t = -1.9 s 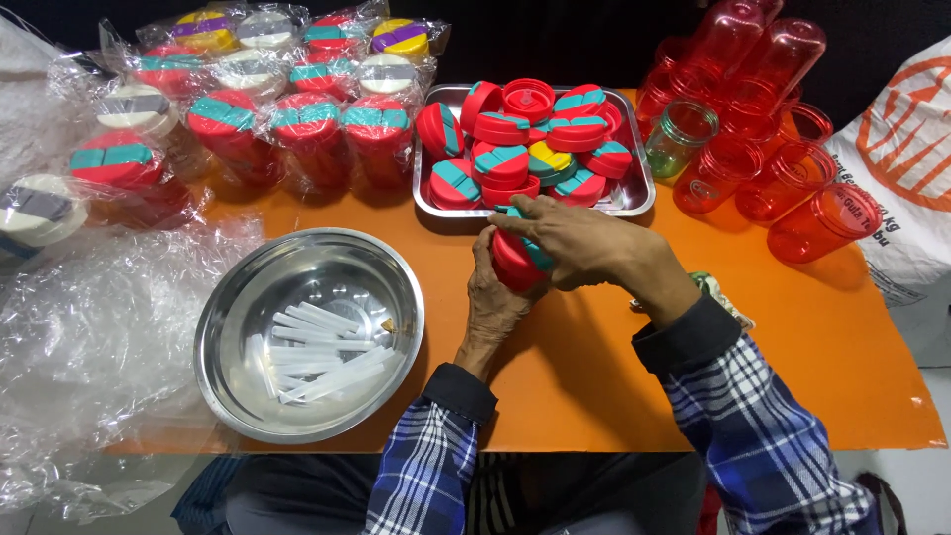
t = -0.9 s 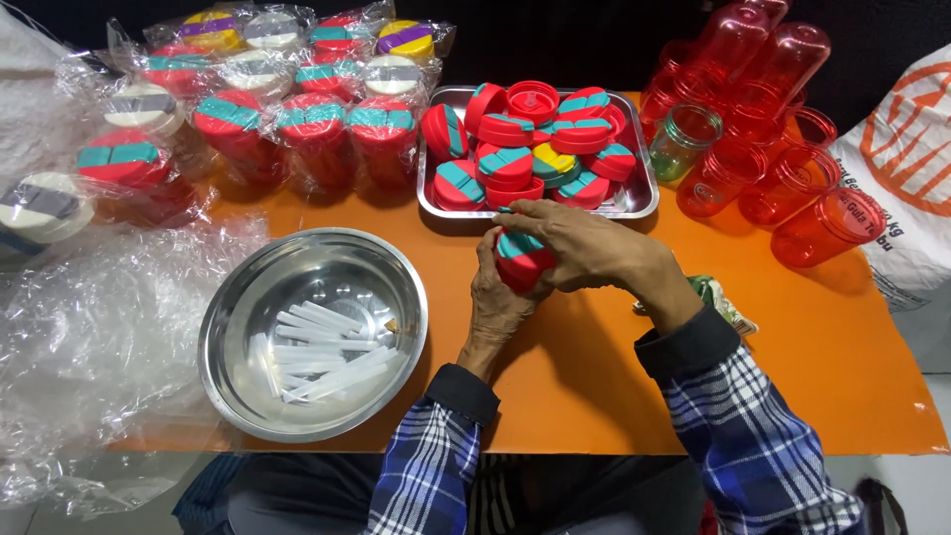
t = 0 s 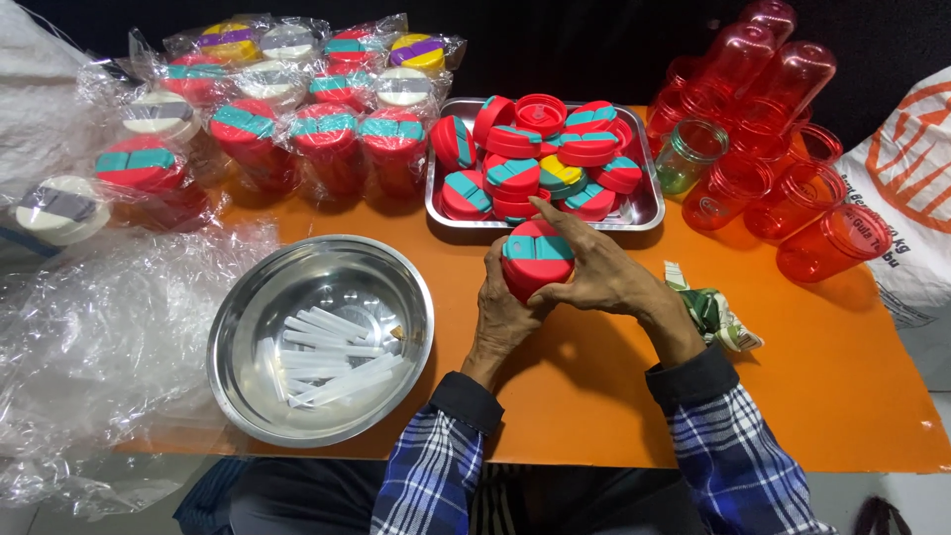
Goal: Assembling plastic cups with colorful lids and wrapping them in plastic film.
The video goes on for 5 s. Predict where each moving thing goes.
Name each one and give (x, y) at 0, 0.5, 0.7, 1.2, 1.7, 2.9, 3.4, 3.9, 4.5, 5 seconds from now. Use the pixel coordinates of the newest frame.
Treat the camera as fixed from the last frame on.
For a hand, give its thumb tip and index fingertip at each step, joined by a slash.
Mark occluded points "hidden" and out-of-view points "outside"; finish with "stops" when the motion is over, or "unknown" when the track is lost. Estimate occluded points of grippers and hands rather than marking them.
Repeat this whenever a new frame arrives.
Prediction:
red plastic cup with red and teal lid: (536, 263) (539, 262) (538, 259) (540, 262) (568, 260) stops
clear plastic bag: hidden hidden hidden hidden hidden hidden hidden (155, 294) (224, 244) (384, 327)
left hand: (563, 293)/(509, 237) (562, 294)/(506, 237) (562, 294)/(507, 241) (549, 298)/(504, 241) (552, 311)/(529, 250) (399, 436)/(410, 392) (179, 315)/(96, 293) (117, 307)/(96, 281) (259, 308)/(177, 268) (268, 268)/(255, 265)
right hand: (531, 305)/(527, 195) (524, 303)/(545, 186) (522, 300)/(547, 198) (517, 305)/(572, 221) (530, 284)/(571, 243) (454, 360)/(457, 325) (241, 358)/(233, 290) (222, 317)/(235, 282) (307, 251)/(296, 246) (461, 288)/(443, 279)

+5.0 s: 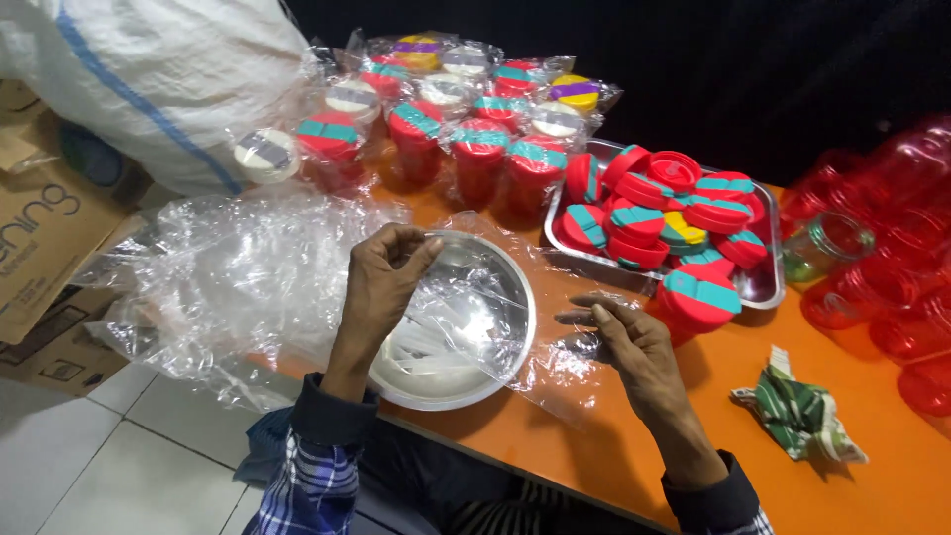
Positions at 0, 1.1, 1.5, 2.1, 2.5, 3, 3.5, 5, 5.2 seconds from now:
clear plastic bag: (520, 320) (579, 334) (577, 322) (621, 390) (663, 444) (633, 447) (634, 459) (629, 463) (621, 450)
left hand: (444, 241)/(430, 236) (501, 302)/(497, 303) (542, 325)/(516, 314) (553, 362)/(558, 350) (597, 435)/(584, 390) (590, 388)/(602, 397) (578, 399)/(565, 379) (626, 455)/(638, 465) (634, 442)/(627, 448)
right hand: (599, 305)/(579, 294) (693, 339)/(672, 330) (572, 377)/(569, 374) (718, 371)/(685, 348) (744, 376)/(737, 371) (709, 400)/(686, 389) (740, 394)/(698, 391) (682, 396)/(682, 404) (729, 370)/(713, 373)

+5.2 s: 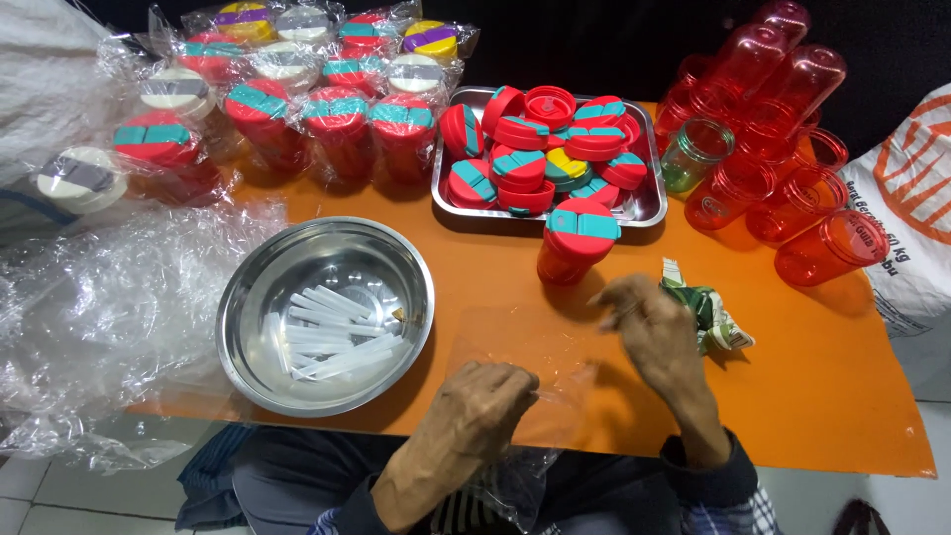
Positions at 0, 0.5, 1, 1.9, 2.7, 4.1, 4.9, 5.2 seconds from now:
red plastic cup with red and teal lid: (576, 241) (570, 240) (624, 212) (569, 274) (540, 284) (532, 284) (533, 300) (527, 327)
clear plastic bag: (520, 401) (519, 409) (514, 399) (511, 381) (504, 369) (526, 323) (531, 315) (528, 304)
left hand: (531, 390)/(525, 398) (523, 376)/(511, 380) (534, 340)/(527, 342) (574, 324)/(500, 246) (577, 313)/(494, 248) (555, 325)/(491, 228) (550, 356)/(481, 247) (531, 337)/(488, 235)
right hand: (611, 296)/(600, 302) (568, 271)/(558, 196) (625, 218)/(649, 152) (558, 258)/(583, 215) (512, 298)/(552, 236) (512, 301)/(534, 227) (561, 240)/(534, 223) (576, 230)/(545, 199)

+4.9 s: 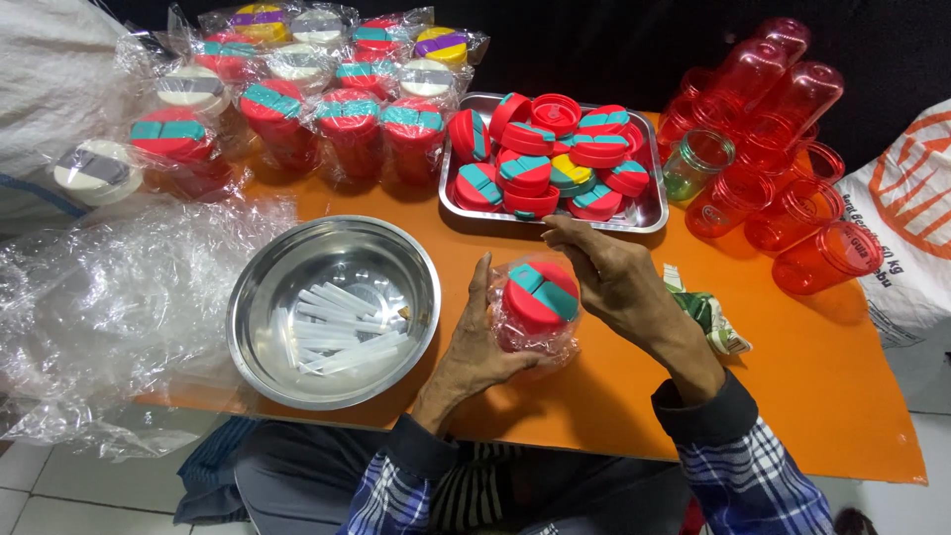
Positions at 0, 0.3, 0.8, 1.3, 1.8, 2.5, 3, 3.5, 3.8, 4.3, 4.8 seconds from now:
red plastic cup with red and teal lid: (538, 305) (532, 331) (532, 331) (532, 331) (532, 331) (520, 336) (521, 337) (522, 336) (533, 331) (540, 327) (540, 327)
clear plastic bag: (536, 320) (535, 308) (533, 309) (534, 320) (533, 317) (522, 321) (525, 325) (525, 326) (535, 307) (541, 307) (547, 301)
left hand: (553, 360)/(488, 252) (537, 340)/(497, 240) (499, 309)/(494, 310) (518, 315)/(514, 306) (519, 353)/(521, 244) (560, 382)/(477, 294) (555, 368)/(477, 286) (557, 374)/(483, 282) (559, 387)/(468, 279) (520, 339)/(533, 289) (488, 284)/(477, 283)
right hand: (567, 246)/(542, 229) (583, 237)/(553, 206) (595, 236)/(574, 205) (525, 315)/(548, 291) (520, 337)/(548, 314) (527, 356)/(530, 283) (543, 366)/(523, 301) (548, 348)/(528, 303) (538, 298)/(534, 296) (618, 325)/(572, 275) (633, 271)/(623, 279)

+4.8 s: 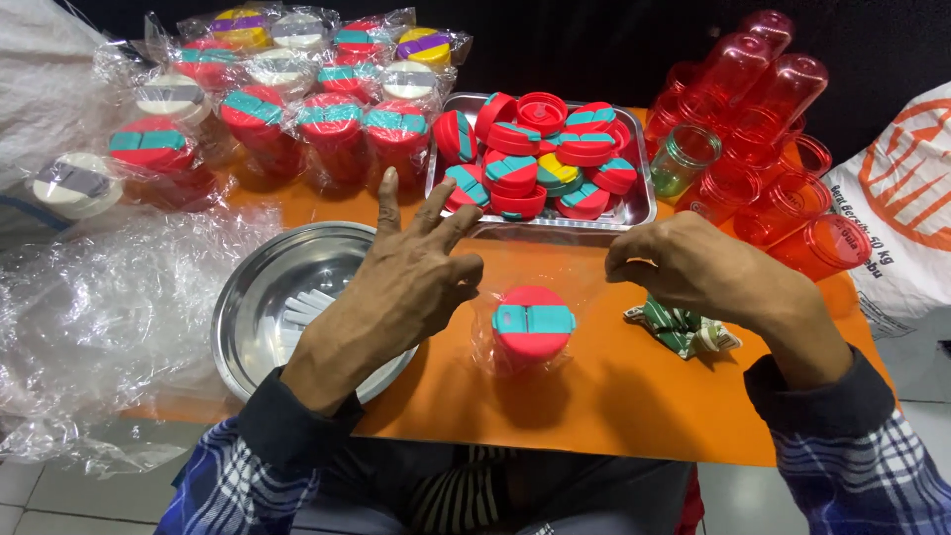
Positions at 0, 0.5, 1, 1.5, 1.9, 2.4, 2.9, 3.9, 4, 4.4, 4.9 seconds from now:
red plastic cup with red and teal lid: (530, 328) (526, 315) (524, 310) stops
clear plastic bag: (535, 303) (531, 295) (528, 289) (526, 285) (526, 294) (528, 295) (524, 298) (526, 304) stops
left hand: (475, 287)/(464, 287) (477, 282)/(461, 269) (478, 242)/(490, 225) (498, 271)/(442, 176) (516, 297)/(496, 251) (519, 285)/(505, 262) (506, 271)/(499, 265) (504, 290)/(499, 272) (504, 290)/(502, 279) (492, 297)/(495, 293) (479, 293)/(488, 300)
right hand: (620, 270)/(611, 278) (618, 277)/(608, 272) (608, 270)/(597, 260) (609, 252)/(601, 191) (566, 314)/(573, 254) (540, 321)/(558, 264) (550, 293)/(563, 279) (560, 297)/(559, 283) (563, 296)/(561, 286) (573, 300)/(571, 306) (594, 302)/(579, 303)

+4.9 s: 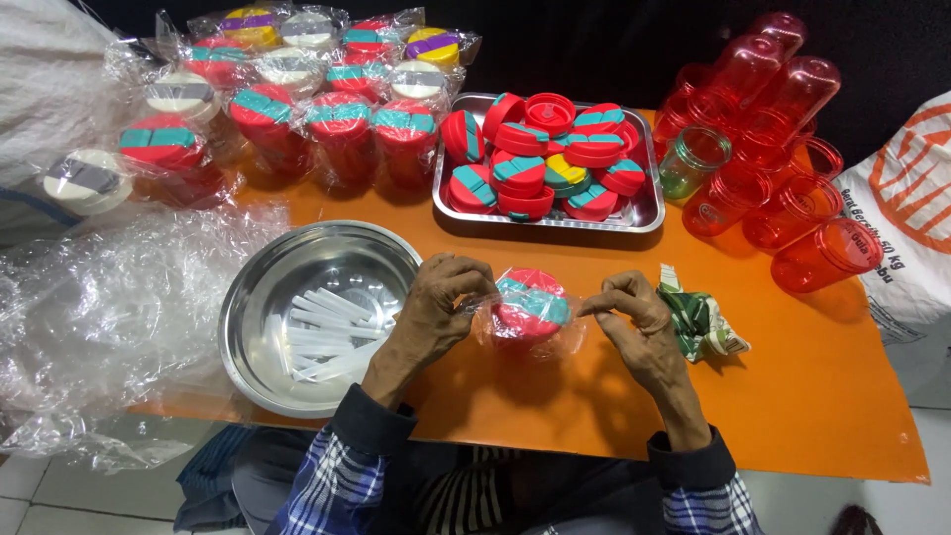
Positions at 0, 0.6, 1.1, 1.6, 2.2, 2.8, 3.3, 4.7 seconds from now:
left hand: (485, 297)/(494, 304) (491, 299)/(494, 308) (485, 316)/(499, 307) (525, 318)/(501, 297) (547, 277)/(526, 285) (558, 359)/(529, 276) (552, 334)/(537, 292) (543, 359)/(521, 257)
right hand: (601, 307)/(584, 308) (588, 308)/(583, 323) (577, 331)/(580, 336) (576, 331)/(571, 339) (571, 334)/(566, 336) (571, 344)/(569, 346) (575, 338)/(564, 336) (524, 352)/(534, 269)

